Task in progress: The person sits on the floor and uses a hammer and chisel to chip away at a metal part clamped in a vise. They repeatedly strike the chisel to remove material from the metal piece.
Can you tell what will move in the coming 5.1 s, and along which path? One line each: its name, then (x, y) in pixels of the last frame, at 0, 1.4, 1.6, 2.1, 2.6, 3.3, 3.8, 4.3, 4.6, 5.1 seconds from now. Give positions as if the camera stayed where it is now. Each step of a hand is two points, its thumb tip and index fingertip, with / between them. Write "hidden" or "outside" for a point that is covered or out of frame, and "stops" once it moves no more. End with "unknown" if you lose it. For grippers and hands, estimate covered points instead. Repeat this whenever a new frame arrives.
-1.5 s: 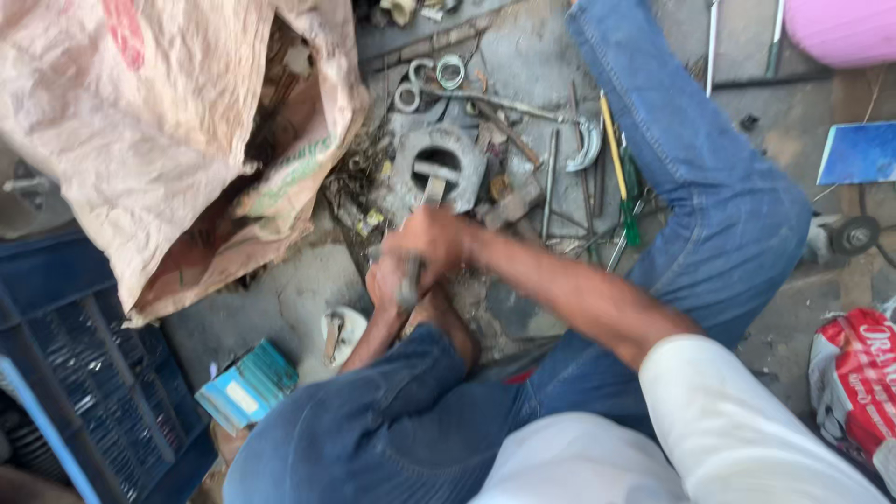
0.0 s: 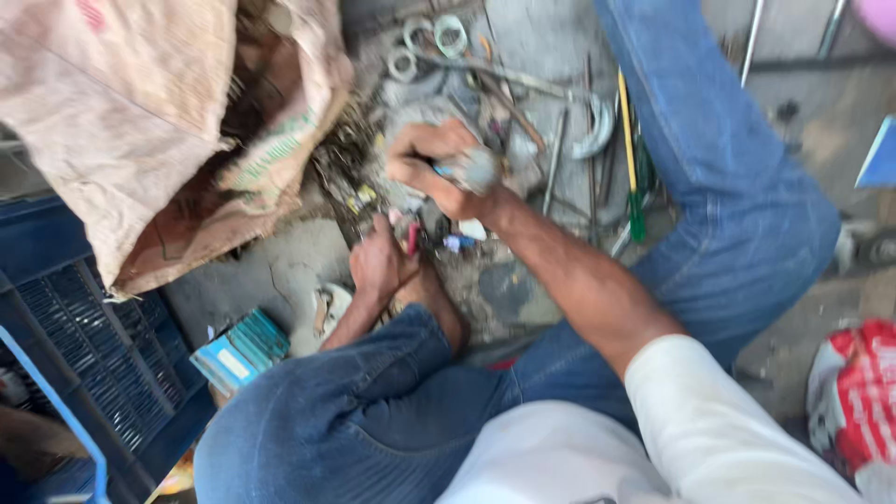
red-handled pliers: (412, 235) (427, 228) (426, 223) (425, 217) (424, 208) (417, 221) (409, 222) (405, 229) (404, 214) (405, 213)
dark steel chisel bar: (462, 171) (432, 143) (431, 132) (427, 126) (441, 117) (456, 117) (457, 136) (443, 154) (438, 119) (466, 119)
curved metal brake shoe with beige lining: hidden hidden (441, 175) (442, 169) (441, 159) (445, 169) (434, 184) (429, 190) (429, 173) (433, 171)
left hand: (415, 237)/(383, 222) (424, 242)/(399, 212) (422, 246)/(397, 216) (421, 239)/(395, 206) (424, 248)/(398, 217) (408, 242)/(386, 213) (409, 230)/(381, 205) (408, 217)/(377, 198) (398, 222)/(374, 197) (404, 224)/(374, 198)
right hand: (398, 172)/(405, 174) (379, 154)/(389, 154) (388, 144)/(399, 152) (387, 139)/(392, 142) (384, 158)/(390, 160) (404, 148)/(405, 148) (408, 147)/(408, 143) (386, 147)/(387, 140) (387, 125)/(388, 130) (404, 132)/(399, 125)

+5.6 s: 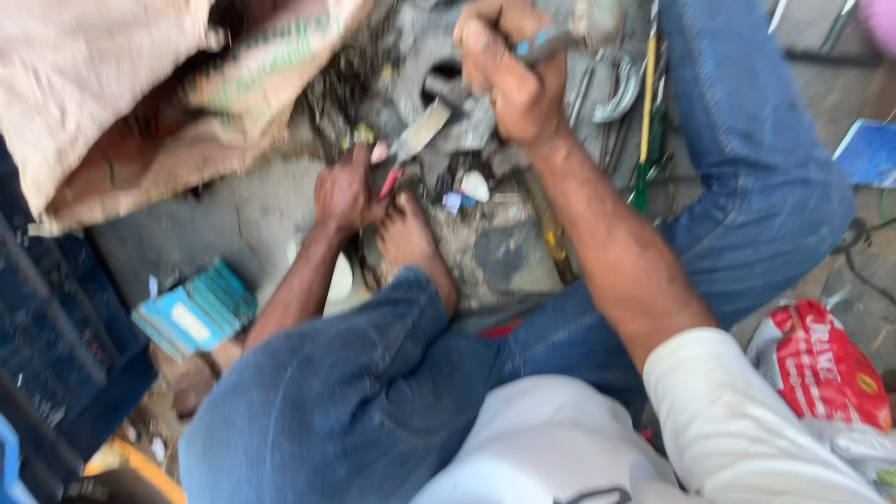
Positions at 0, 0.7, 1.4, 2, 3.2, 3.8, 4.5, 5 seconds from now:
red-handled pliers: (392, 175) (389, 171) (390, 168) (363, 175) (415, 185) (474, 166) (528, 203) (551, 230)
dark steel chisel bar: (546, 42) (509, 49) (521, 40) (589, 78) (555, 125) stops
curved metal brake shoe with beige lining: (424, 127) (420, 125) (415, 123) (425, 93) (531, 95) (609, 139) (695, 232) (647, 313)
left hand: (394, 178)/(365, 153) (389, 182)/(365, 148) (394, 187)/(366, 148) (359, 249)/(378, 164) (406, 257)/(398, 198) (441, 257)/(435, 201) (491, 293)/(503, 234) (561, 329)/(571, 258)
right hand: (477, 33)/(467, 47) (445, 47)/(443, 58) (456, 41)/(454, 55) (578, 97)/(595, 76) (552, 103)/(558, 104) (657, 163)/(647, 128) (758, 259)/(772, 213) (673, 352)/(738, 311)

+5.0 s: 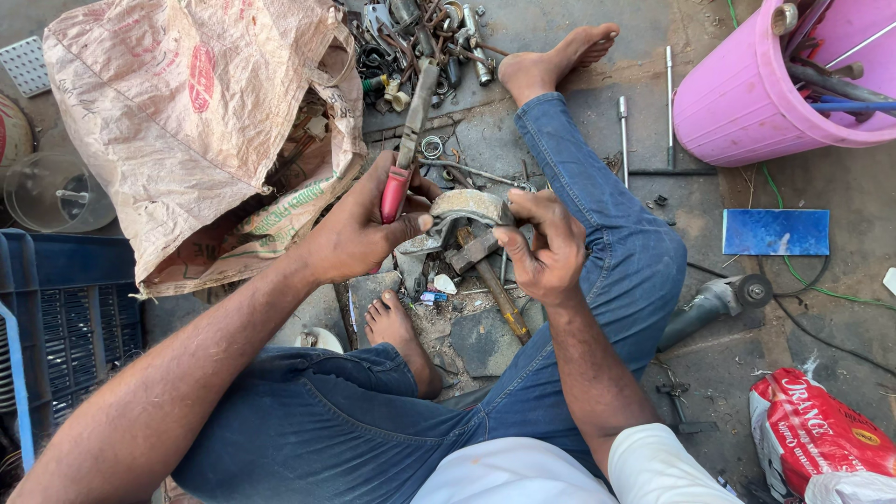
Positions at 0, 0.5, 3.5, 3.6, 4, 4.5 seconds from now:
curved metal brake shoe with beige lining: (469, 207) (472, 215) (695, 450) (694, 448) (677, 443) outside
right hand: (494, 232)/(511, 196) (490, 254)/(525, 230) (698, 456)/(713, 448) (698, 454)/(711, 448) (700, 439)/(711, 440) outside

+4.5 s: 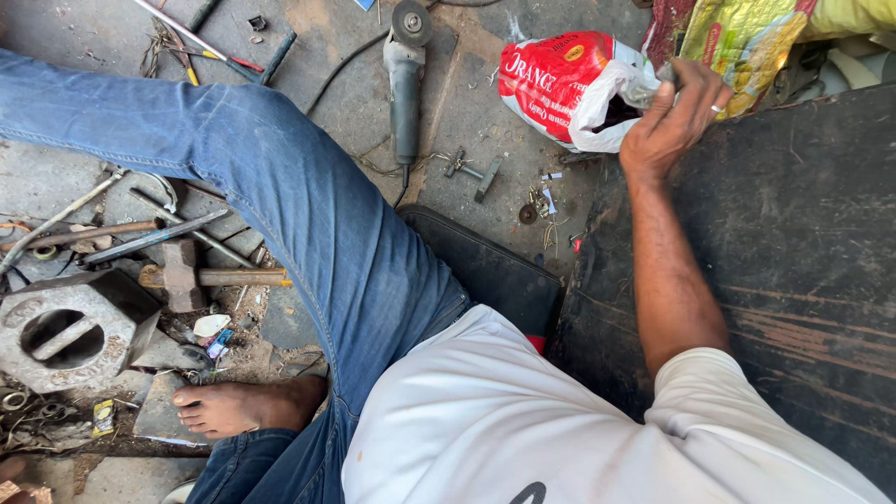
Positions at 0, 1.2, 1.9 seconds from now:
right hand: (665, 84)/(667, 66) (116, 245)/(103, 245) (208, 195)/(177, 185)

